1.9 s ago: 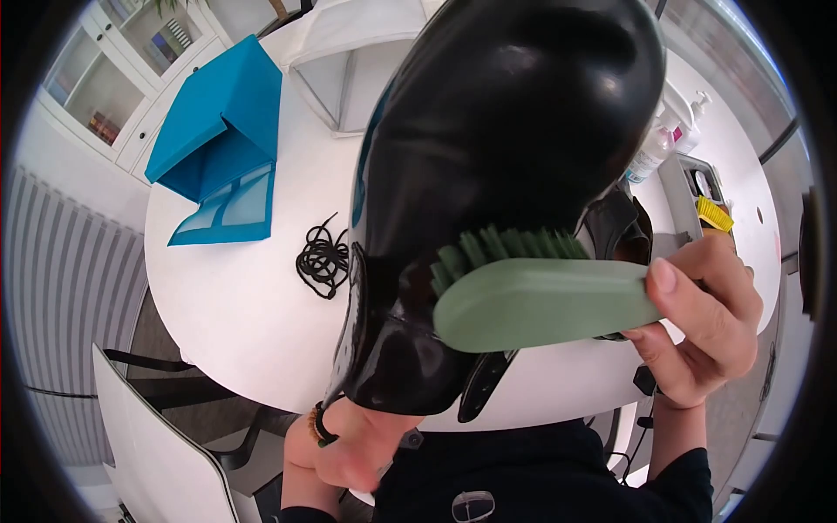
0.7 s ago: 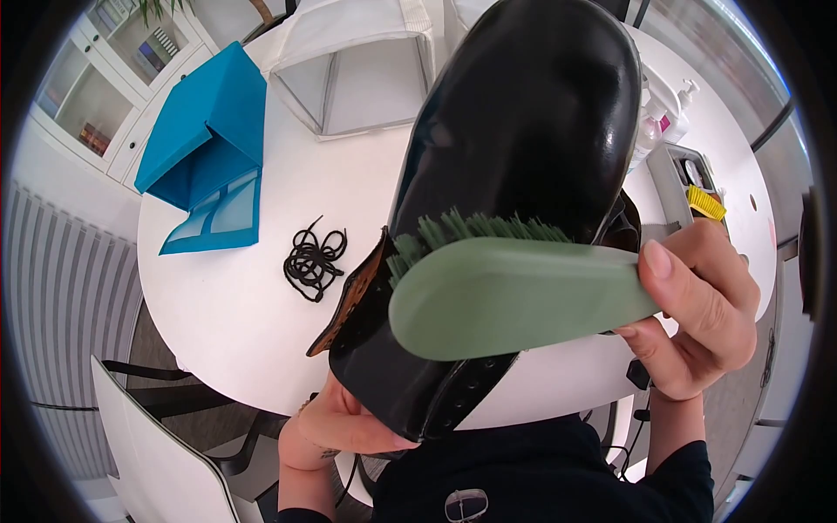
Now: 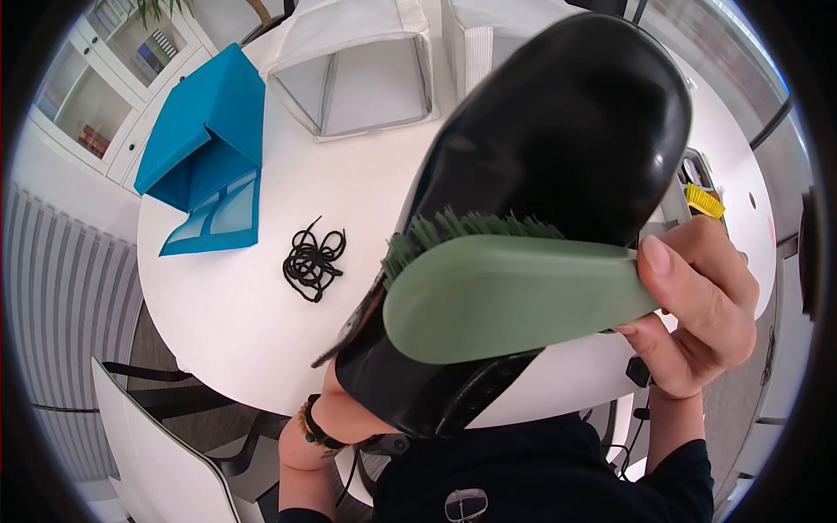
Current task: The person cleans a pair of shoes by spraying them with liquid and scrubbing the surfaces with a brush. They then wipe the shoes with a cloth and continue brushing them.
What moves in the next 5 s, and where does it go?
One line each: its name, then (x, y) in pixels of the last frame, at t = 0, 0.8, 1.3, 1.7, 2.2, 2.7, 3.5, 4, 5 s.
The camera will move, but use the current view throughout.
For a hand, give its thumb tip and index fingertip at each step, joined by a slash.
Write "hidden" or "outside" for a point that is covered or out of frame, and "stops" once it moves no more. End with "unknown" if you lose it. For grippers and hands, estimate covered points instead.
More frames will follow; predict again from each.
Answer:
black leather shoe: (510, 216) (528, 248) (523, 241) (523, 241) (522, 241) (514, 236) (500, 258) (489, 254) (421, 213)
long green shoe brush: (534, 294) (524, 354) (516, 342) (516, 335) (515, 345) (505, 356) (507, 461) (592, 368) (537, 262)
left hand: (415, 448)/(406, 327) (447, 424)/(433, 316) (446, 415)/(431, 315) (450, 399)/(435, 304) (453, 397)/(437, 311) (439, 391)/(423, 309) (441, 384)/(426, 306) (434, 384)/(428, 320) (433, 323)/(432, 285)
right hand: (612, 331)/(622, 244) (608, 343)/(618, 279) (605, 342)/(609, 278) (605, 339)/(607, 275) (596, 349)/(603, 279) (579, 362)/(581, 267) (561, 397)/(525, 392) (638, 349)/(656, 277) (604, 297)/(614, 224)

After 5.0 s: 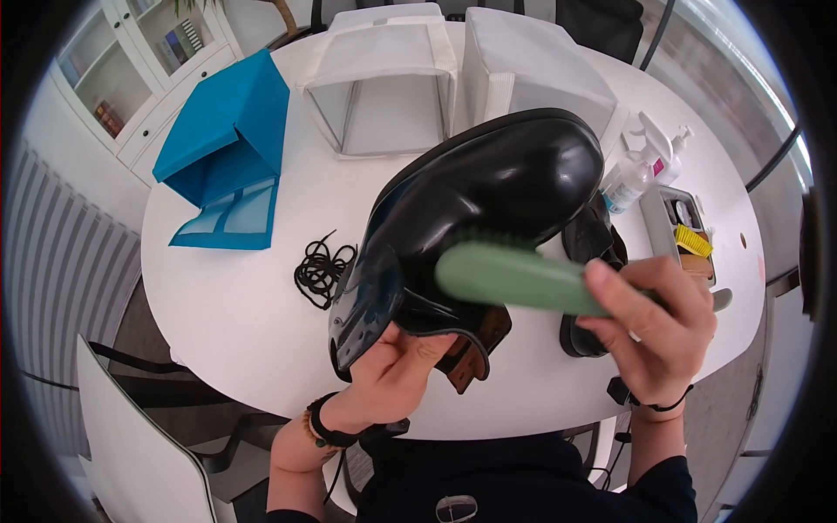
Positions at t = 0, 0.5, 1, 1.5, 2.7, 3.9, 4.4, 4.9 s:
black leather shoe: (445, 235) (445, 246) (441, 234) (437, 235) (503, 203) (523, 221) (425, 247) (419, 248)
long green shoe brush: (539, 281) (556, 302) (515, 283) (518, 247) (615, 162) (579, 169) (555, 199) (401, 359)
left hand: (446, 330)/(449, 297) (460, 335)/(450, 308) (433, 315)/(428, 254) (428, 293)/(431, 243) (485, 195)/(504, 187) (511, 250)/(524, 213) (502, 271)/(508, 236) (479, 315)/(488, 273)
right hand: (592, 314)/(602, 253) (592, 335)/(619, 275) (564, 328)/(563, 270) (579, 282)/(579, 218) (624, 231)/(639, 161) (598, 224)/(631, 122) (596, 278)/(601, 204) (473, 381)/(436, 340)

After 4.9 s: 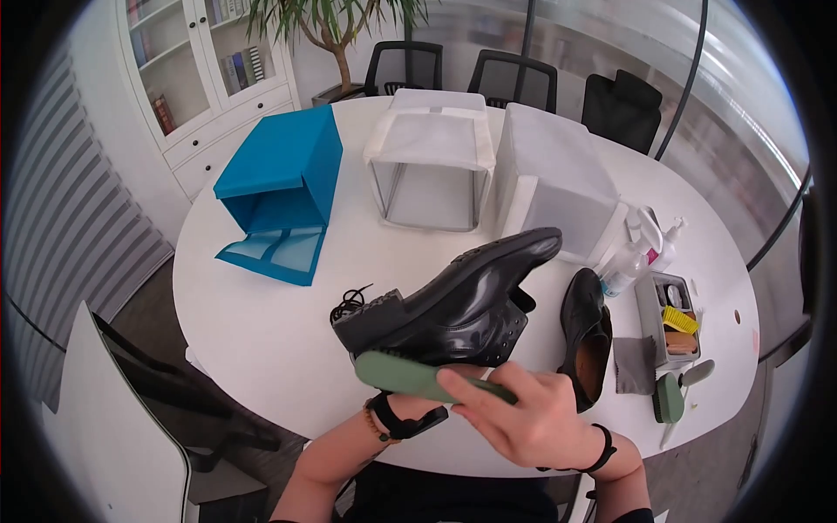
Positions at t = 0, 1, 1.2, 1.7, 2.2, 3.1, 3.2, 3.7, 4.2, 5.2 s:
black leather shoe: (447, 307) (438, 294) (438, 297) (507, 287) (508, 282) (513, 282) (511, 285) (513, 267) (533, 256) (532, 279)
long green shoe brush: (429, 380) (493, 343) (486, 351) (552, 275) (572, 254) (575, 259) (570, 269) (576, 261) (584, 305) (514, 363)
left hand: (486, 363)/(497, 333) (516, 347)/(506, 328) (507, 339)/(494, 323) (457, 304)/(497, 266) (475, 314)/(498, 276) (489, 309)/(498, 276) (495, 318)/(503, 276) (493, 325)/(499, 271) (491, 391)/(495, 307) (457, 373)/(479, 333)
right hand: (478, 406)/(459, 366) (525, 388)/(521, 341) (532, 387)/(523, 343) (573, 324)/(574, 277) (590, 310)/(599, 262) (591, 306)/(596, 263) (588, 308)/(590, 267) (606, 311)/(614, 261) (615, 346)/(642, 297) (549, 397)/(566, 330)

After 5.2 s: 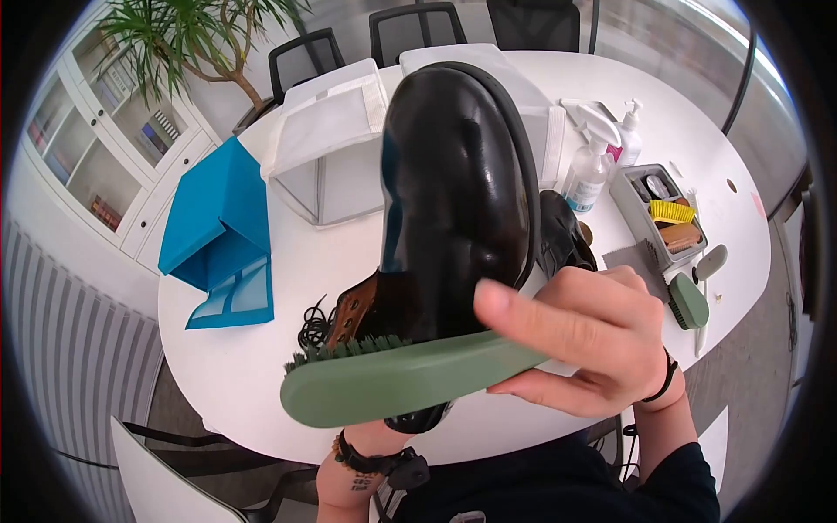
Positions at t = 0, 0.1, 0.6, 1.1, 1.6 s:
black leather shoe: (451, 242) (457, 244) (468, 243) (474, 239) (442, 261)
long green shoe brush: (425, 373) (425, 371) (428, 297) (452, 257) (515, 269)
left hand: (398, 380)/(412, 325) (398, 377)/(418, 323) (401, 379)/(432, 298) (485, 366)/(496, 309) (468, 361)/(467, 312)
right hand: (497, 394)/(480, 315) (486, 395)/(475, 292) (490, 350)/(505, 312) (509, 331)/(527, 295) (575, 321)/(562, 241)

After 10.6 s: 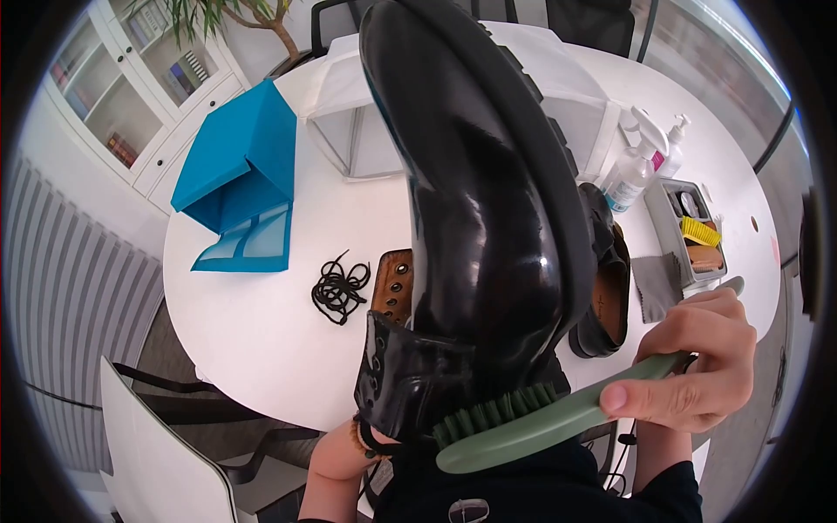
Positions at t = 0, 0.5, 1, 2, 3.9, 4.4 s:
black leather shoe: hidden hidden hidden (482, 276) (501, 291) (501, 291)
long green shoe brush: (560, 418) (598, 325) (582, 285) (548, 188) hidden hidden
right hand: (607, 425)/(604, 392) (639, 368)/(668, 293) (630, 304)/(620, 239) (574, 242)/(581, 179) unknown

